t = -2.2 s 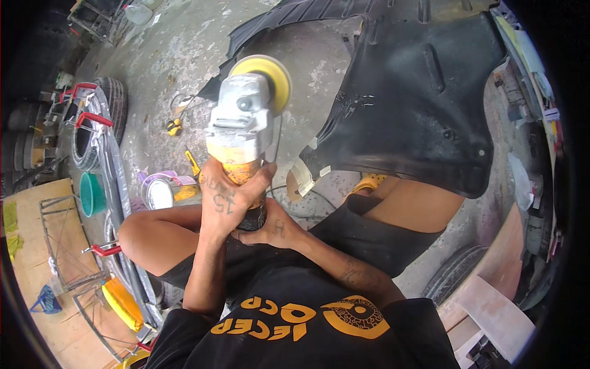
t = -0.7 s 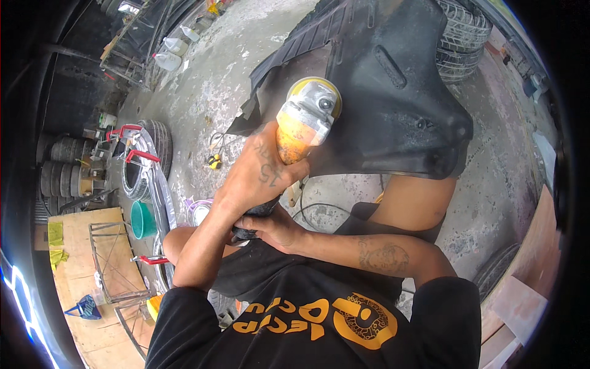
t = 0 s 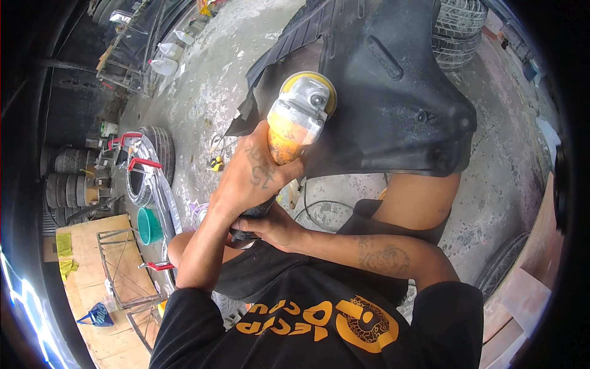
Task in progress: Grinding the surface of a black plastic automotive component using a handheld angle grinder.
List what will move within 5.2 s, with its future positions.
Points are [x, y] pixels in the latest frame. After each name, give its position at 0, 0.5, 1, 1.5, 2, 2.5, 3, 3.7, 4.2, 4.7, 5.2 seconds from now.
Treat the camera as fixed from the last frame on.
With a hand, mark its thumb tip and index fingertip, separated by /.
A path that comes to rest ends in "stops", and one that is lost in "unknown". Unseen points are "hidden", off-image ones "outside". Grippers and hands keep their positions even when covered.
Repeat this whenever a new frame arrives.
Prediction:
yellow and silver angle grinder: [293, 126] [296, 127] [295, 127] [295, 126] [298, 126] [298, 126] [298, 126] [297, 127] [298, 126] [297, 125] [286, 117]

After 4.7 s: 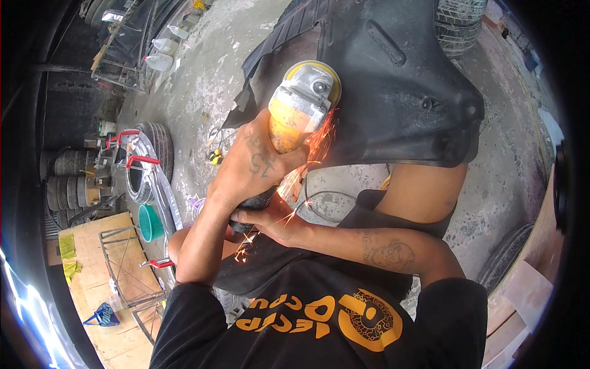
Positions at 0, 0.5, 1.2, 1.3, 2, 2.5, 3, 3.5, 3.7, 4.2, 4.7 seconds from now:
yellow and silver angle grinder: [294, 114] [282, 106] [287, 110] [290, 106] [296, 100] stops
left hand: [302, 151]/[286, 123] [292, 143]/[279, 116] [296, 145]/[287, 119] [296, 143]/[289, 116] [298, 138]/[293, 111] stops
right hand: [233, 217]/[230, 189] [228, 212]/[221, 194] [230, 204]/[228, 188] [231, 198]/[228, 182] [231, 183]/[230, 167] stops

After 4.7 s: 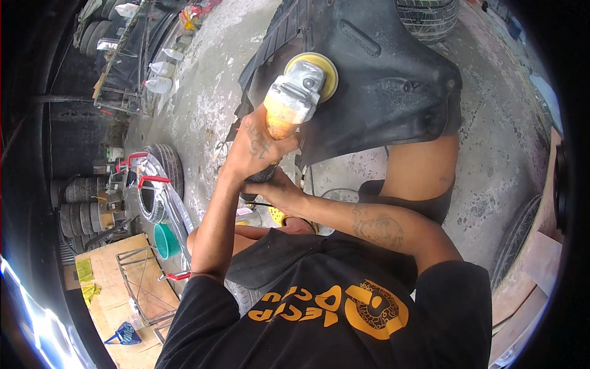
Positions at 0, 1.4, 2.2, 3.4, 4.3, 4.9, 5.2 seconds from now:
yellow and silver angle grinder: [289, 106] [289, 108] [290, 108] [282, 107] [286, 111] [279, 113] [282, 115]
left hand: [293, 140]/[286, 113] [294, 140]/[287, 115] [295, 139]/[288, 114] [290, 140]/[283, 116] [293, 143]/[285, 119] [289, 145]/[274, 122] [289, 145]/[276, 124]
right hand: [240, 188]/[238, 174] [241, 190]/[239, 177] [241, 190]/[240, 174] [242, 196]/[240, 181] [242, 197]/[242, 174] [239, 210]/[233, 188] [240, 213]/[230, 194]

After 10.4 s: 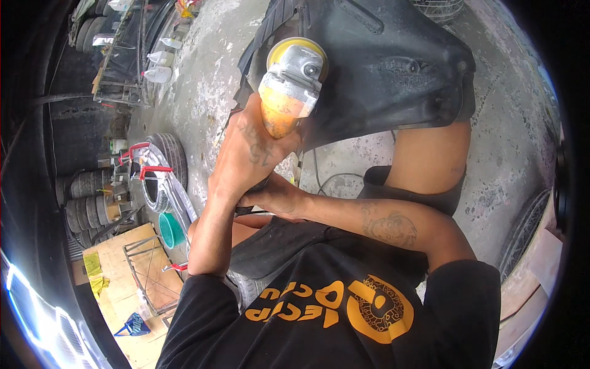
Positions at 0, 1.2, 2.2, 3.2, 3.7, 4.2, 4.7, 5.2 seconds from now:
right hand: [235, 206]/[224, 176] [234, 206]/[225, 178] [237, 208]/[227, 178] [234, 205]/[225, 176] [235, 203]/[226, 175] [236, 202]/[225, 178] [232, 191]/[227, 170] [233, 189]/[229, 170]

